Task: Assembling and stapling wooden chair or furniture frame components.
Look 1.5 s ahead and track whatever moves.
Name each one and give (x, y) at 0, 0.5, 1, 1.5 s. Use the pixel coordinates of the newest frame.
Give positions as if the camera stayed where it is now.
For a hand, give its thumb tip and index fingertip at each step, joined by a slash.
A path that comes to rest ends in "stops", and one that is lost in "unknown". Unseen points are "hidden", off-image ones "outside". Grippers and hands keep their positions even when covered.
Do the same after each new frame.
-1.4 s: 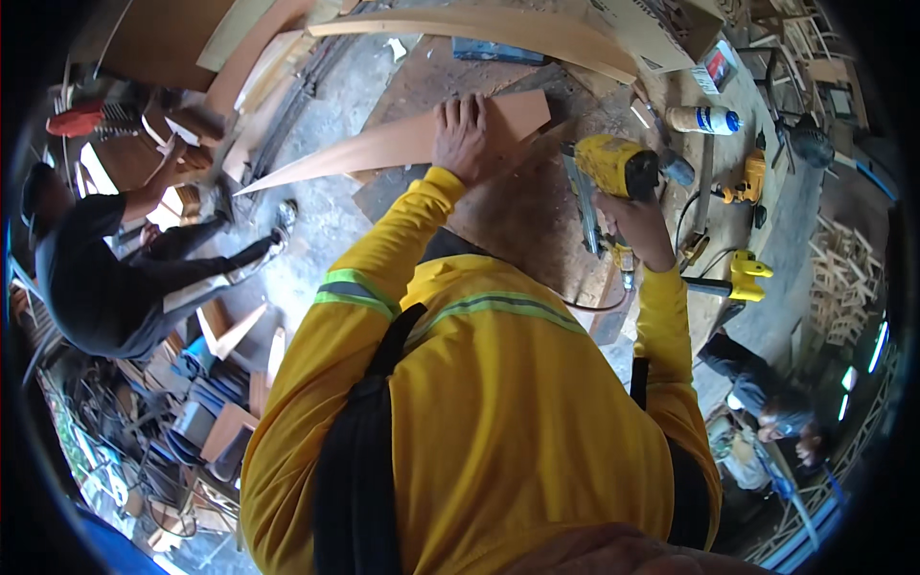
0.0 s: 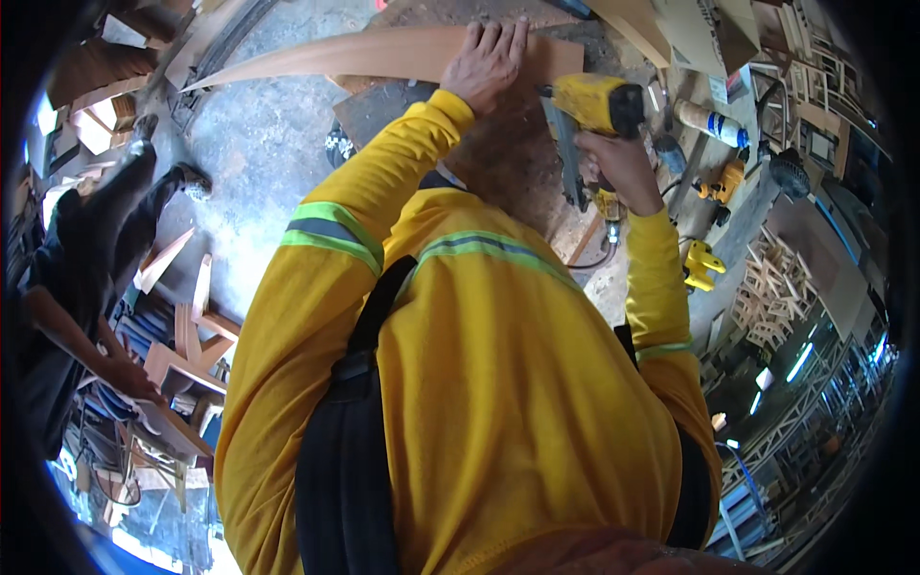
yellow pneumatic staple gun: (592, 105) (594, 106) (627, 108) (603, 100)
left hand: (500, 71)/(523, 20) (520, 97)/(521, 29) stops
right hand: (577, 137)/(582, 141) (583, 139)/(586, 141) (602, 133)/(605, 140) (590, 129)/(589, 126)

